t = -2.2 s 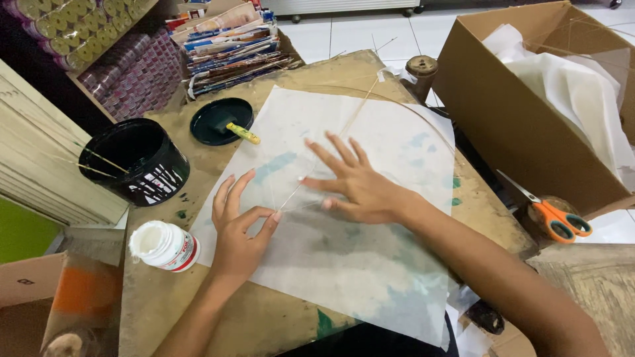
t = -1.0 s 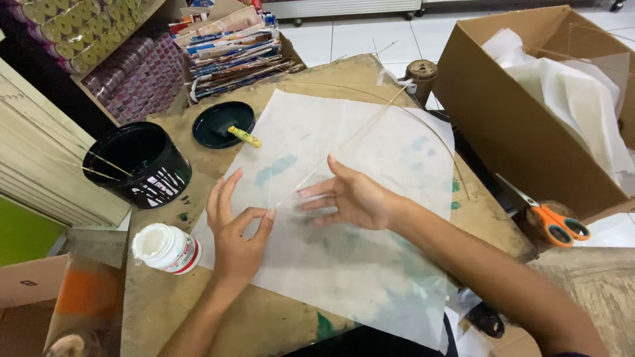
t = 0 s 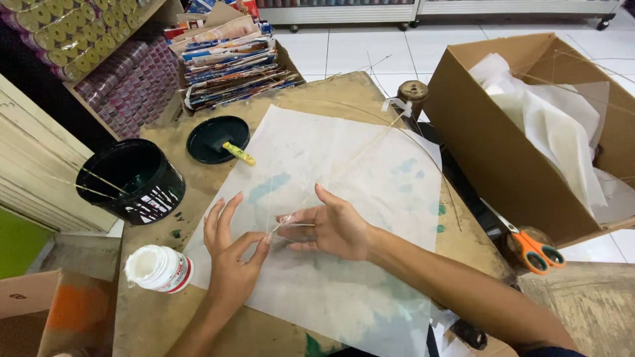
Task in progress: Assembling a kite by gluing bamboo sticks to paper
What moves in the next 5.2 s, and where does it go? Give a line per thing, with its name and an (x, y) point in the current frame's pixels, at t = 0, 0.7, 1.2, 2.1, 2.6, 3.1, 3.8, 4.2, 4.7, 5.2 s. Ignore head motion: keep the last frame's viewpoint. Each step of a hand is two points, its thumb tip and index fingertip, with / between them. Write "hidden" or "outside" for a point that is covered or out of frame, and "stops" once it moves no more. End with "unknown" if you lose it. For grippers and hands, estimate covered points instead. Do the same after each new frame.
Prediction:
bamboo kite frame with string: (349, 162) (345, 169) (342, 174) (347, 176) (343, 178) (340, 180) (342, 176) (344, 176) (345, 182) (344, 187)
left hand: (267, 237)/(269, 244) (261, 239)/(264, 245) (257, 238)/(260, 245) (256, 237)/(258, 248) (253, 237)/(254, 247) stops
right hand: (315, 183)/(291, 223) (331, 196)/(339, 206) (362, 202)/(321, 186) (371, 191)/(344, 175) (350, 211)/(314, 196) (341, 213)/(310, 202) (352, 202)/(317, 194) (348, 208)/(313, 196) (340, 210)/(302, 205) (358, 211)/(316, 200)

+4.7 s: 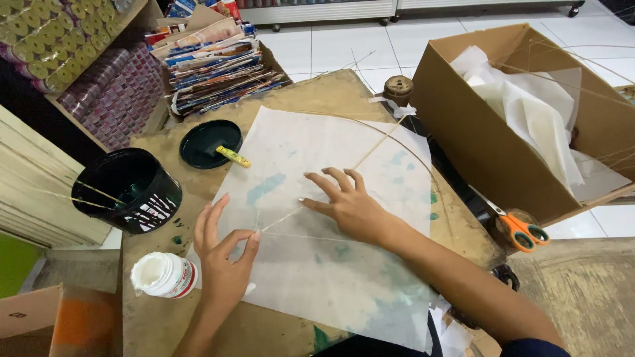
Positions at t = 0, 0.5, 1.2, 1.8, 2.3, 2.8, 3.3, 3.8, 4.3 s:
bamboo kite frame with string: (342, 175) (342, 179) (331, 172) (329, 171) (336, 164) (341, 166) (338, 169) (336, 176) (341, 179)
left hand: (256, 234)/(258, 244) (255, 234)/(257, 240) (251, 224)/(252, 233) (252, 230)/(250, 236) (258, 231)/(255, 234) (261, 232)/(260, 235) (250, 233)/(251, 245) (252, 244)/(248, 254) (242, 235)/(233, 247)
right hand: (339, 202)/(301, 200) (356, 202)/(314, 194) (362, 176)/(318, 175) (352, 190)/(313, 181) (346, 188)/(317, 182) (353, 192)/(322, 181) (356, 195)/(312, 192) (367, 187)/(330, 165) (352, 164)/(333, 151)

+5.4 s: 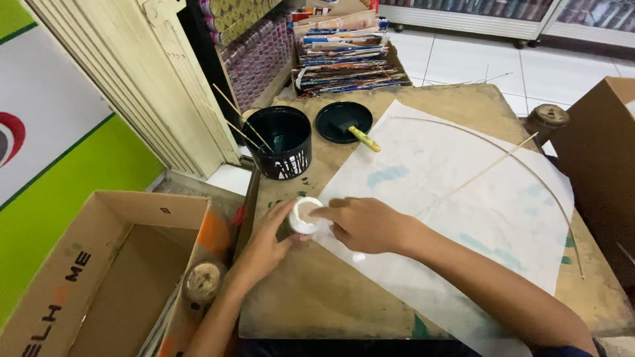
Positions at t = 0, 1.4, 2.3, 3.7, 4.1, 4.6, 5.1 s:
bamboo kite frame with string: (474, 178) (474, 178) (479, 191) (485, 194) (485, 197) (482, 197) (490, 196)
left hand: (305, 237)/(300, 202) (305, 229)/(284, 206) (373, 238)/(371, 235) (384, 234)/(376, 233) (383, 242)/(370, 238) (375, 250)/(377, 238) (384, 248)/(380, 244)
right hand: (334, 226)/(316, 217) (386, 208)/(369, 181) (456, 206)/(445, 183) (457, 205)/(450, 182) (459, 202)/(453, 178) (460, 204)/(452, 179) (466, 199)/(463, 174)

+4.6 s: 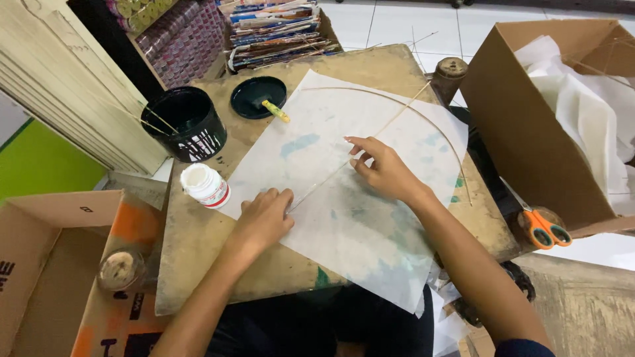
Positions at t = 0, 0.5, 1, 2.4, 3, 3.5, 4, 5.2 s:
bamboo kite frame with string: (359, 153) (360, 150) (360, 147) (358, 123) (363, 123) stops
left hand: (285, 218)/(289, 207) (287, 215)/(285, 211) (282, 190)/(284, 173) (286, 196)/(297, 197) (284, 197)/(295, 197) stops
right hand: (355, 163)/(346, 140) (359, 158)/(353, 134) (369, 148)/(366, 124) (379, 149)/(355, 135) (397, 144)/(373, 125) (406, 149)/(386, 124) (404, 148)/(385, 127) (425, 137)/(402, 114)

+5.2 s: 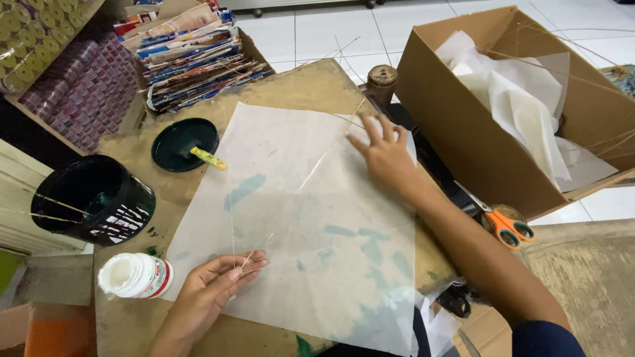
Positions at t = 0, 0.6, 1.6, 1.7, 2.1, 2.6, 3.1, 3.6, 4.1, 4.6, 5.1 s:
bamboo kite frame with string: (313, 173) (318, 172) (293, 194) (296, 195) (297, 197) (302, 198) (296, 196) (297, 194) (300, 194) (307, 171) (310, 167)
left hand: (239, 272)/(250, 265) (239, 272)/(249, 269) (217, 294)/(230, 289) (216, 297)/(228, 292) (219, 300)/(233, 296) (221, 303)/(234, 298) (218, 302)/(230, 296) (219, 304)/(230, 298) (223, 296)/(241, 290) (224, 249)/(235, 247) (232, 236)/(243, 231)
right hand: (378, 154)/(349, 135) (372, 138)/(354, 125) (346, 188)/(298, 184) (338, 186)/(306, 178) (343, 179)/(302, 175) (372, 155)/(341, 142) (369, 168)/(325, 153) (364, 152)/(337, 140) (365, 156)/(332, 146) (353, 171)/(320, 155) (349, 166)/(321, 158)

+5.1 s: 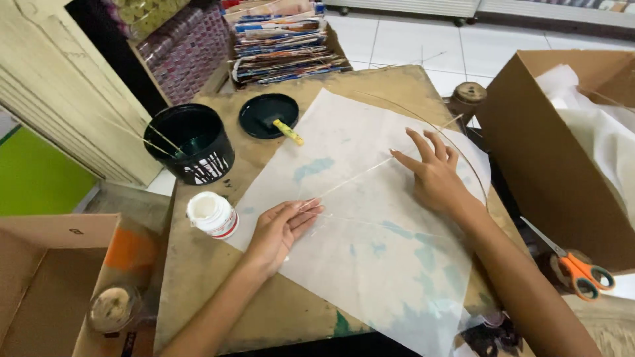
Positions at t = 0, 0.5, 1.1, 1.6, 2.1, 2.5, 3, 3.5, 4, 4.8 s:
bamboo kite frame with string: (387, 161) (391, 159) (382, 180) (381, 207) (385, 218) (381, 219) (374, 226) (374, 226) (373, 223) (371, 219)
left hand: (298, 204)/(309, 203) (295, 206)/(305, 206) (310, 246)/(312, 244) (310, 304)/(288, 311) (336, 173)/(329, 154) (317, 164)/(319, 162) (301, 173)/(313, 168) (299, 169)/(312, 166) (298, 165)/(313, 163) (298, 164)/(310, 160)
right hand: (419, 171)/(393, 157) (435, 166)/(410, 151) (442, 156)/(442, 123) (442, 159)/(435, 124) (422, 157)/(422, 126) (414, 175)/(392, 160) (407, 200)/(377, 188) (394, 207)/(380, 201) (403, 230)/(380, 233) (413, 246)/(382, 228)

